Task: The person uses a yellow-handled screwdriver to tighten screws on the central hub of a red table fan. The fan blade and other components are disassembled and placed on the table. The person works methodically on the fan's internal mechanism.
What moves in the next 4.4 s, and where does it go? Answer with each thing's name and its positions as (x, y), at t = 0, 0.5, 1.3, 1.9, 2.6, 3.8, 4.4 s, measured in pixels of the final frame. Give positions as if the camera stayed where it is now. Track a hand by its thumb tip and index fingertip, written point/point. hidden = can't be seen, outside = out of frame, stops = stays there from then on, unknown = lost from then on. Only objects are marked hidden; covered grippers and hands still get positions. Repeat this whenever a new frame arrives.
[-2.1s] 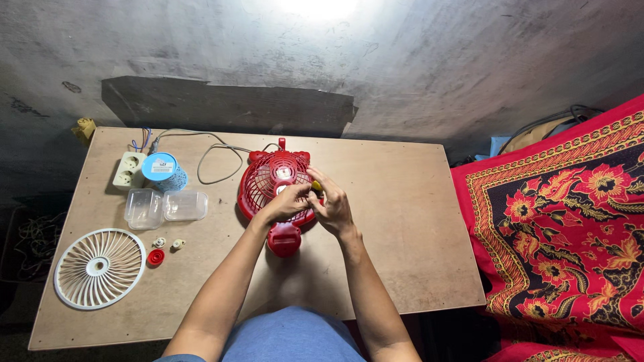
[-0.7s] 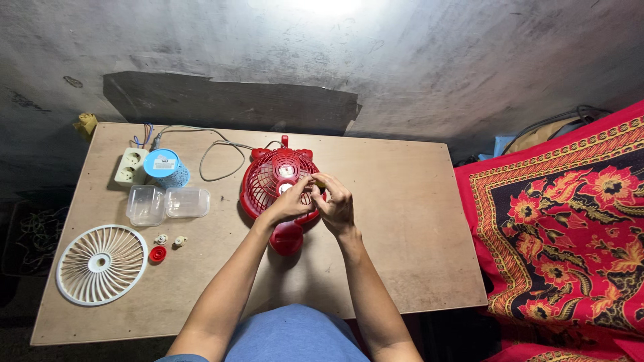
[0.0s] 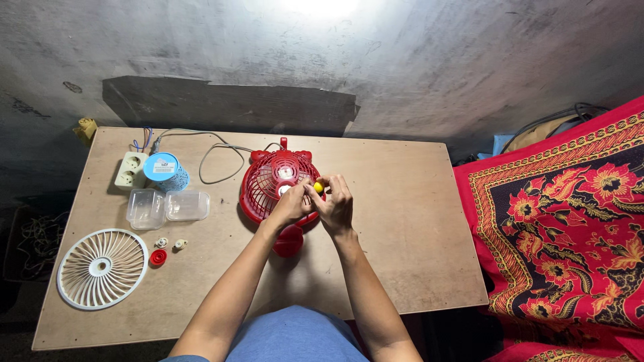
left hand: (311, 201)/(311, 188) (315, 203)/(317, 194) (316, 202)/(321, 192) (314, 203)/(320, 176) (318, 202)/(315, 180) (315, 202)/(319, 189) (315, 204)/(323, 180)
right hand: (308, 186)/(319, 181) (314, 191)/(317, 170) stops

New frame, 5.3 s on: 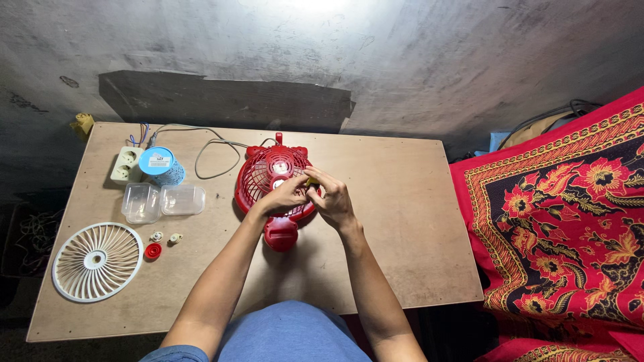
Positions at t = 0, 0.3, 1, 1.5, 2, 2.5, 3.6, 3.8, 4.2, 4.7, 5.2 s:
yellow-handled screwdriver: (312, 181) (315, 179) (315, 179) (314, 179) (314, 179) (314, 179) (315, 179) (315, 181) (313, 179) (315, 178) (325, 170)
right hand: (312, 187)/(307, 170) (306, 180)/(318, 166) (310, 185)/(309, 162) (306, 178)/(311, 168) (306, 179)/(316, 157) (311, 182)/(309, 167) (307, 182)/(316, 158) (302, 181)/(316, 170) (313, 184)/(314, 162) (302, 183)/(321, 170) (321, 170)/(326, 149)

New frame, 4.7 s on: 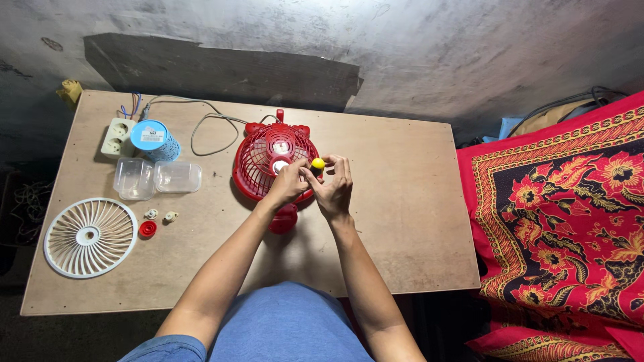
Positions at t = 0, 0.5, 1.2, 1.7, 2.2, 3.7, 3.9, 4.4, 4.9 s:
yellow-handled screwdriver: (317, 165) (328, 156) (335, 142) (333, 145) (327, 149) (329, 158) (331, 155) (328, 156) (329, 151)
left hand: (309, 180)/(309, 169) (314, 178)/(318, 172) (323, 161)/(325, 157) (320, 165)/(322, 161) (319, 168)/(322, 144) (323, 172)/(327, 163) (325, 168)/(324, 156) (321, 174)/(329, 146) (325, 165)/(321, 159)
right hand: (304, 170)/(325, 157) (324, 158)/(331, 135) (331, 142)/(338, 121) (328, 144)/(333, 124) (322, 145)/(329, 129) (326, 159)/(331, 124) (320, 148)/(340, 133) (327, 155)/(327, 143) (320, 150)/(340, 144)

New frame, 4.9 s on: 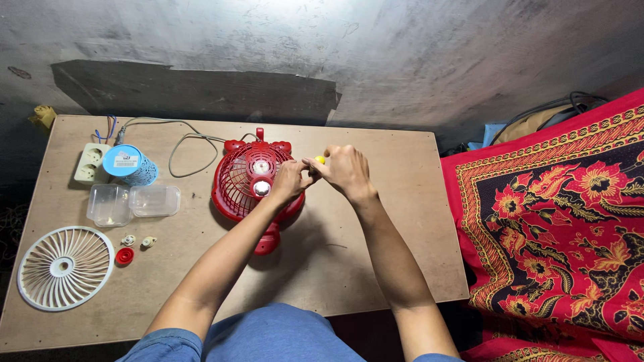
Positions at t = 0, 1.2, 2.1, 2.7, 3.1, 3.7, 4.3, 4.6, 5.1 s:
left hand: (315, 176)/(311, 169) (320, 184)/(313, 156) (316, 180)/(312, 158) (313, 178)/(306, 164) (308, 180)/(319, 155) (317, 178)/(308, 164) (315, 177)/(309, 163) (318, 181)/(314, 154) (314, 173)/(305, 162)
right hand: (309, 163)/(329, 155) (315, 166)/(314, 159) (307, 160)/(317, 157) (298, 162)/(322, 152) (315, 167)/(304, 160) (302, 158)/(318, 154) (300, 158)/(319, 148) stops

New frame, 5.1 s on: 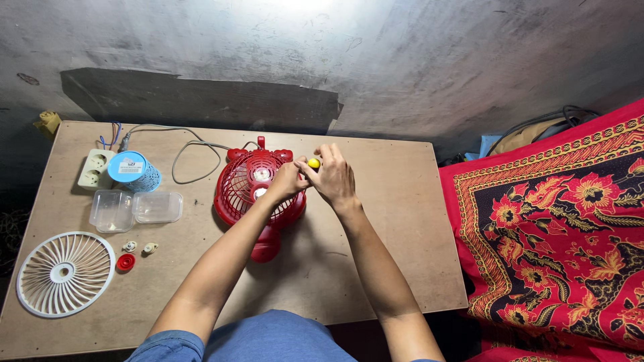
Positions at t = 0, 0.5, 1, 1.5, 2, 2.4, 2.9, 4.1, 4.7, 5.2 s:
right hand: (299, 164)/(317, 155) (309, 172)/(301, 150) (305, 162)/(313, 153) (302, 164)/(317, 152) (313, 173)/(304, 149) (303, 165)/(317, 161) (300, 169)/(311, 146) (305, 162)/(303, 147) (299, 166)/(309, 159) (300, 164)/(313, 154)

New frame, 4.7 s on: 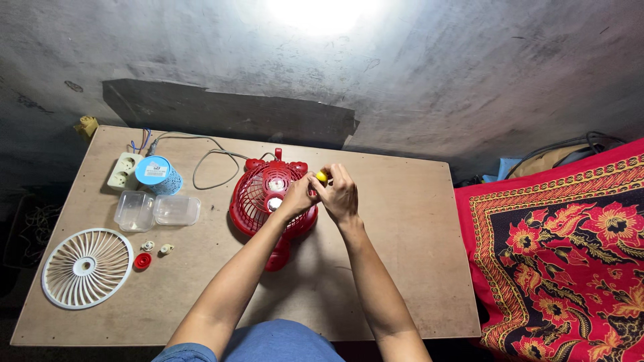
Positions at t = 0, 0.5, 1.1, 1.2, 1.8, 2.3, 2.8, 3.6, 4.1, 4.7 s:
left hand: (321, 194)/(316, 180) (322, 192)/(320, 182) (321, 193)/(323, 186) (320, 193)/(321, 183) (327, 193)/(327, 188) (328, 196)/(323, 176) (326, 193)/(323, 182) (328, 194)/(324, 182) (325, 195)/(329, 187) (328, 198)/(327, 179)
right hand: (312, 178)/(323, 172) (314, 177)/(327, 167) (318, 184)/(320, 161) (316, 177)/(327, 160) (326, 180)/(326, 155) (325, 175)/(331, 166) (317, 176)/(333, 164) (318, 176)/(335, 164) (324, 183)/(322, 158) (323, 177)/(330, 164)

